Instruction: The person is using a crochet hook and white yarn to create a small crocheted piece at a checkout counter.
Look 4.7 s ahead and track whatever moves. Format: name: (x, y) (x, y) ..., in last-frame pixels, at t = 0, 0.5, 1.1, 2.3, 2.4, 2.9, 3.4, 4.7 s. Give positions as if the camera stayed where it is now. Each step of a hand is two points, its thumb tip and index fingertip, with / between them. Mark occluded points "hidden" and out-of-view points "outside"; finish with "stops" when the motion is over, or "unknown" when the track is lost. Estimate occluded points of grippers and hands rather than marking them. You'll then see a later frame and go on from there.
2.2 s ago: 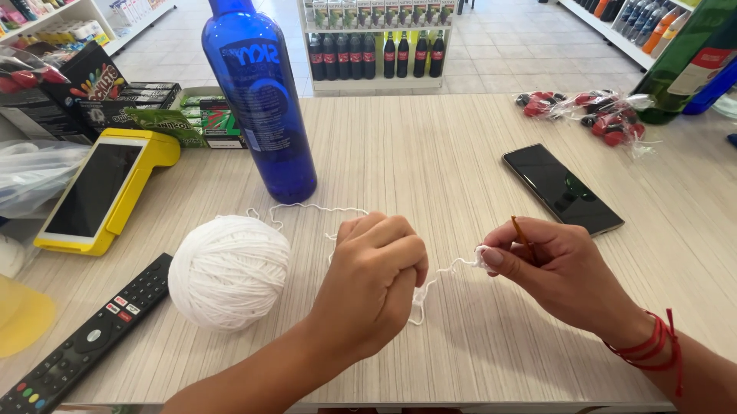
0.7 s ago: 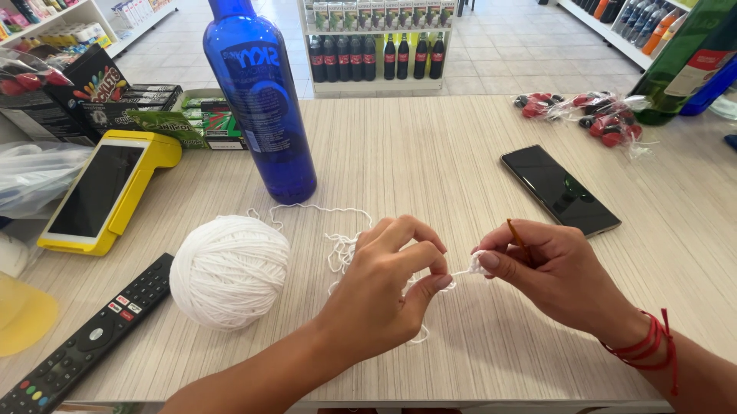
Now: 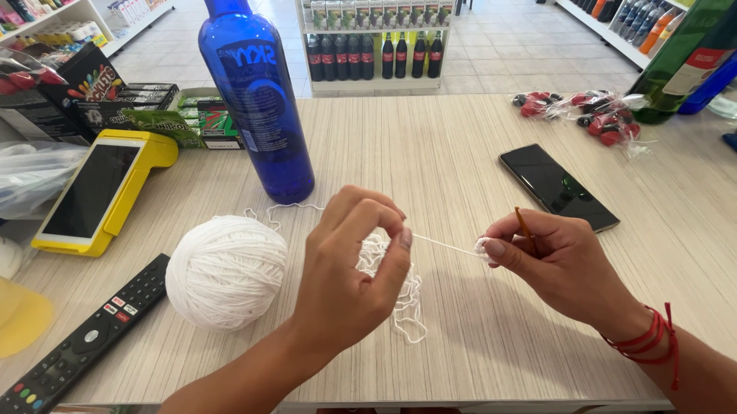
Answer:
small white crochet piece with yarn strand: (483, 248) (492, 234) (480, 248) (480, 248) (478, 247) (485, 240) (479, 238) (470, 244)
left hand: (403, 231)/(396, 245) (359, 211)/(363, 224) (454, 268)/(432, 255) (440, 259)/(433, 268) (438, 258)/(431, 267) (407, 231)/(413, 240) (391, 225)/(400, 232) (450, 261)/(432, 255)
right hand: (490, 246)/(488, 252) (498, 227)/(500, 244) (485, 254)/(486, 252) stops

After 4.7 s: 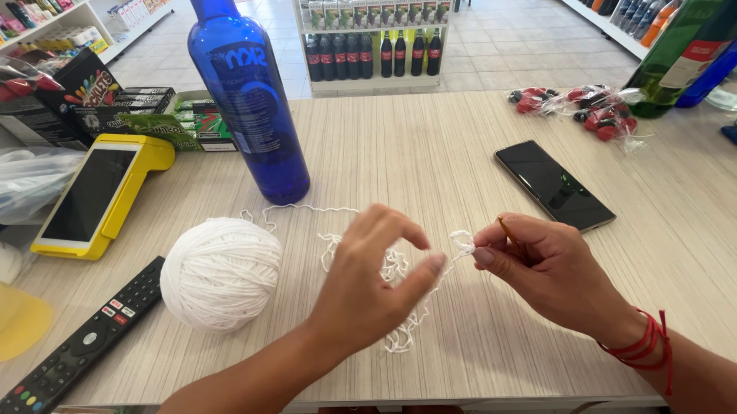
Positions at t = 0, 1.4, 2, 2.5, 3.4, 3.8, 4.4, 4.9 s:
orange-gold crochet hook: (512, 238) (512, 236) (513, 238) (522, 231) (525, 230) (525, 233) (514, 243) (510, 250)
small white crochet piece with yarn strand: (464, 243) (467, 247) (468, 246) (469, 243) (467, 242) (469, 246) (459, 258) (452, 256)
left hand: (441, 260)/(424, 254) (433, 264)/(424, 278) (427, 255)/(414, 275) (395, 233)/(382, 252) (399, 240)/(384, 259) (414, 256)/(406, 247) (463, 289)/(461, 260) (451, 262)/(453, 267)
right hand: (476, 255)/(480, 263) (477, 255)/(485, 264) (479, 256)/(483, 264) (488, 248)/(492, 255) (488, 247)/(487, 252) (487, 249)/(486, 252) (476, 262)/(471, 266) (468, 267)/(465, 277)

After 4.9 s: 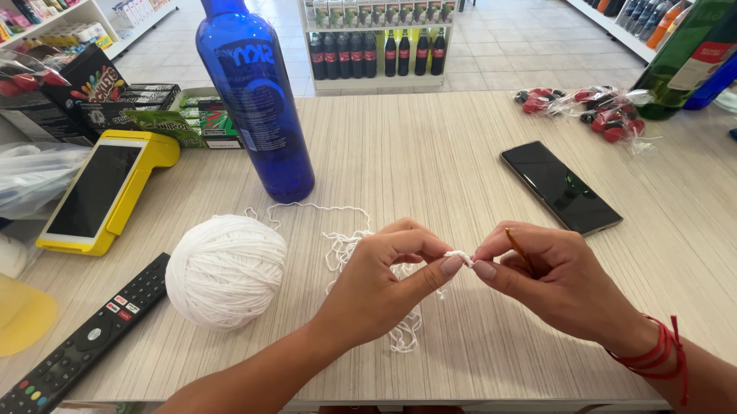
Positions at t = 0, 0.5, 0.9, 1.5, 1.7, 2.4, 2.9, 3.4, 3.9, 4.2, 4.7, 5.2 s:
orange-gold crochet hook: (519, 251) (521, 257) (514, 258) (520, 255) (532, 242) (528, 241) (480, 254) (474, 257) (473, 259) (466, 263) (466, 262) (475, 261)
small white crochet piece with yarn strand: (461, 256) (465, 280) (462, 292) (466, 279) (469, 264) (464, 261) (462, 261) (456, 257) (452, 256) (447, 257) (448, 258) (450, 263)
left hand: (461, 262)/(462, 268) (472, 289)/(465, 296) (469, 280)/(463, 300) (472, 289)/(453, 302) (480, 319)/(443, 287) (462, 274)/(461, 272) (456, 265)/(462, 261) (451, 261)/(460, 250) (443, 259)/(453, 246) (443, 258)/(446, 253) (449, 261)/(452, 251) (442, 259)/(451, 260)
right hand: (477, 267)/(473, 277) (472, 275)/(470, 285) (467, 284)/(476, 291) (474, 279)/(489, 289) (483, 266)/(498, 275) (480, 265)/(493, 275) (487, 262)/(461, 238) (485, 268)/(463, 246) (482, 269)/(460, 247) (475, 274)/(451, 245) (473, 271)/(448, 245) (469, 272)/(457, 248)

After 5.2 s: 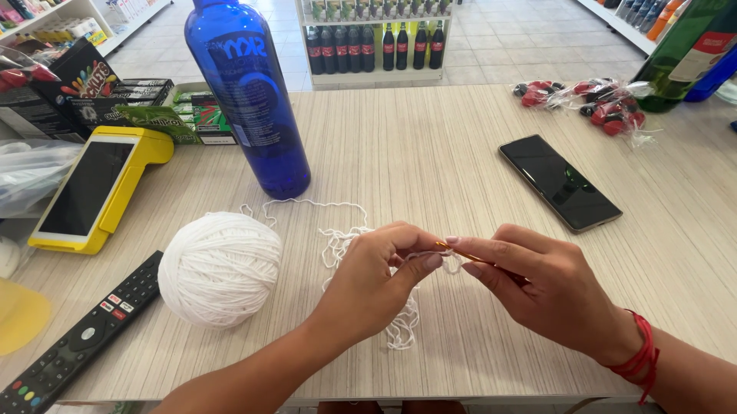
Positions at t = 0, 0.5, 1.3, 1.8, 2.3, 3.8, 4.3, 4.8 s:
small white crochet piece with yarn strand: (449, 260) (452, 265) (451, 259) (446, 254) (447, 240) (455, 240) stops
left hand: (441, 256)/(449, 256) (454, 273)/(453, 273) (440, 258)/(437, 262) (440, 257)/(444, 253) (444, 238)/(445, 257) (444, 247)/(453, 231) (447, 252)/(452, 235) (451, 255)/(453, 232)
right hand: (469, 268)/(456, 244) (470, 269)/(457, 246) (482, 260)/(467, 247) (486, 258)/(464, 250) (483, 260)/(469, 238) (490, 257)/(466, 239) stops

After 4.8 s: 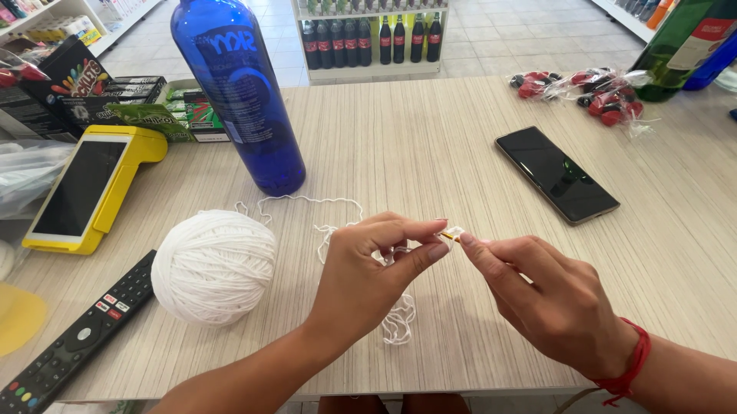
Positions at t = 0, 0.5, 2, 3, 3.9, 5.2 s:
orange-gold crochet hook: (466, 244) (467, 242) (466, 255) (465, 250) (464, 247) (484, 255)
small white crochet piece with yarn strand: (453, 235) (454, 234) (459, 248) (463, 245) (462, 243) (468, 252)
left hand: (447, 248)/(448, 225) (442, 243)/(442, 237) (455, 262)/(451, 249) (459, 259)/(448, 258) (455, 254)/(458, 250) (407, 233)/(428, 260)
right hand: (489, 253)/(464, 235) (487, 249)/(468, 236) (476, 256)/(460, 241) (474, 255)/(460, 238) (470, 251)/(459, 235) (477, 258)/(465, 245)

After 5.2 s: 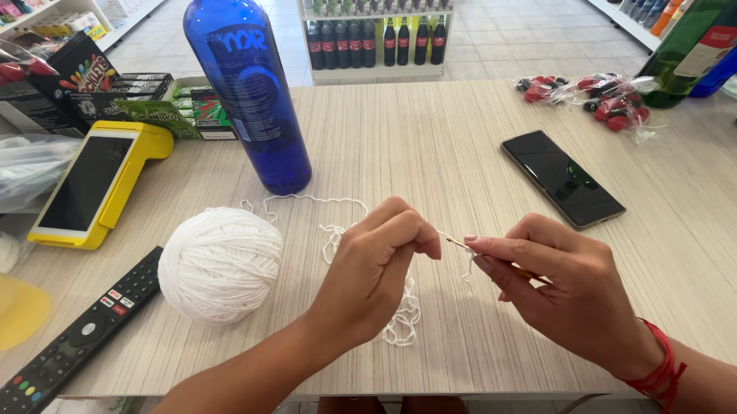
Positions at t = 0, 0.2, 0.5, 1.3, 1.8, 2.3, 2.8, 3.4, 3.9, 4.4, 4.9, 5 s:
orange-gold crochet hook: (488, 256) (494, 252) (489, 258) (481, 268) (472, 264) (467, 253) (470, 246) (475, 246) (473, 249) (478, 255) stops
small white crochet piece with yarn strand: (472, 253) (475, 248) (473, 254) (464, 265) (462, 259) (458, 255) (451, 250) (450, 248) (447, 248) (448, 252) (444, 249) (442, 250)
left hand: (412, 233)/(433, 261) (418, 241)/(445, 248) (427, 247)/(453, 242) (473, 282)/(475, 244) (463, 267)/(467, 230) (451, 261)/(457, 226) (444, 258)/(452, 225) (444, 256)/(447, 228) (443, 260)/(446, 233) (475, 281)/(433, 259) stops
right hand: (481, 260)/(469, 246) (487, 254)/(475, 241) (482, 262)/(474, 250) (474, 271)/(465, 258) (472, 267)/(466, 253) (477, 259)/(474, 249) (481, 250)/(478, 244) (491, 246)/(484, 243) (480, 258)/(480, 251) (479, 266)/(476, 254) stops

